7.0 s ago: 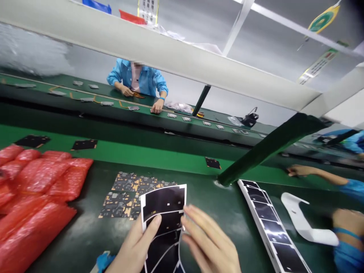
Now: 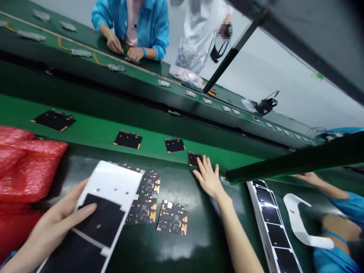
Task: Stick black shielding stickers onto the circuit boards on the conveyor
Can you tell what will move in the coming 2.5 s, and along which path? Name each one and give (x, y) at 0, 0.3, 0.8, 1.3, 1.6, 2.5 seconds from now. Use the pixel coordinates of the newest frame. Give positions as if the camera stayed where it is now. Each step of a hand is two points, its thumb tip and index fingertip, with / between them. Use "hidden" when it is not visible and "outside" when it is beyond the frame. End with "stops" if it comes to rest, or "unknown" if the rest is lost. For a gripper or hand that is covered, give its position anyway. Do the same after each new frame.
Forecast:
white sticker backing sheet: hidden (136, 233) (142, 246) (146, 256) (144, 252) (132, 216)
black shielding sticker: (196, 161) (215, 172) stops
black shielding sticker: hidden (145, 199) (149, 213) (159, 238) (156, 218) (194, 173)
black shielding sticker: hidden (136, 231) (146, 235) (142, 261) (139, 263) hidden
black and gold circuit board: (196, 160) (215, 172) stops
right hand: (195, 172)/(198, 158) (153, 220)/(154, 185) (156, 221)/(146, 210) (162, 224)/(142, 224) (160, 225)/(151, 213) (210, 180)/(195, 171)

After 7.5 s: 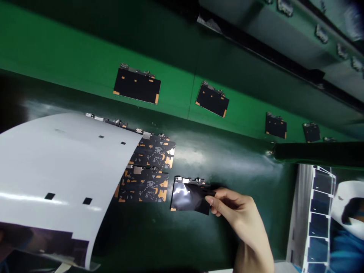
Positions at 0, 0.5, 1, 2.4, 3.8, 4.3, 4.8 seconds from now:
white sticker backing sheet: hidden hidden (59, 220) (139, 254) hidden hidden hidden
black shielding sticker: (192, 198) (190, 202) (197, 233) hidden (175, 88) (225, 98) hidden
black shielding sticker: hidden hidden (57, 221) (124, 245) hidden hidden hidden
black and gold circuit board: (191, 195) (191, 195) (194, 211) hidden (175, 86) (227, 95) hidden
right hand: (206, 198)/(212, 207) (206, 196)/(220, 189) (207, 221)/(204, 211) unknown

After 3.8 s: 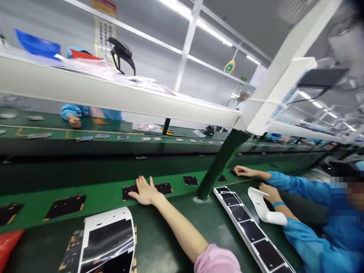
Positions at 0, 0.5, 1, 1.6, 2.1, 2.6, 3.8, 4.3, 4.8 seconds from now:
white sticker backing sheet: hidden hidden (126, 256) (124, 232) (105, 238) hidden (58, 240) (86, 221) (104, 250)
black shielding sticker: (131, 193) (143, 192) (163, 220) stops
black shielding sticker: hidden hidden (127, 225) (162, 188) (115, 233) hidden (27, 230) (130, 224) (109, 250)
black and gold circuit board: (131, 193) (143, 191) (163, 220) stops
right hand: (131, 194)/(134, 184) (142, 185)/(145, 173) (130, 248)/(124, 239) (172, 189)/(167, 189) (133, 247)/(118, 247) (134, 236)/(122, 226) outside/(106, 258) (130, 232)/(129, 229) unknown

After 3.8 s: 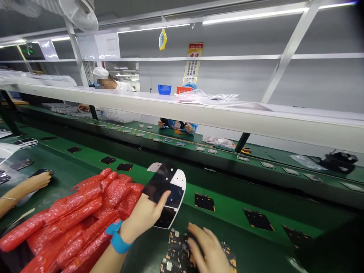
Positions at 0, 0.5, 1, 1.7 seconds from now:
white sticker backing sheet: (169, 196) (181, 194) (196, 218) (195, 212)
black shielding sticker: (160, 182) (214, 212) (199, 220) (196, 212)
left hand: (165, 195)/(169, 189) (178, 204)/(191, 190) (205, 241)/(202, 217) (188, 209)/(196, 208)
right hand: (188, 245)/(183, 229) (215, 218)/(212, 216) unknown

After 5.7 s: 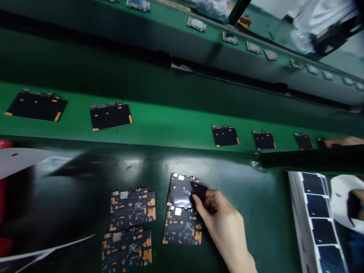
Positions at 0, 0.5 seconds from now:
black shielding sticker: (185, 193) (179, 180)
black and gold circuit board: (185, 190) (179, 178)
right hand: (199, 195)/(207, 199) (170, 204)/(183, 169)

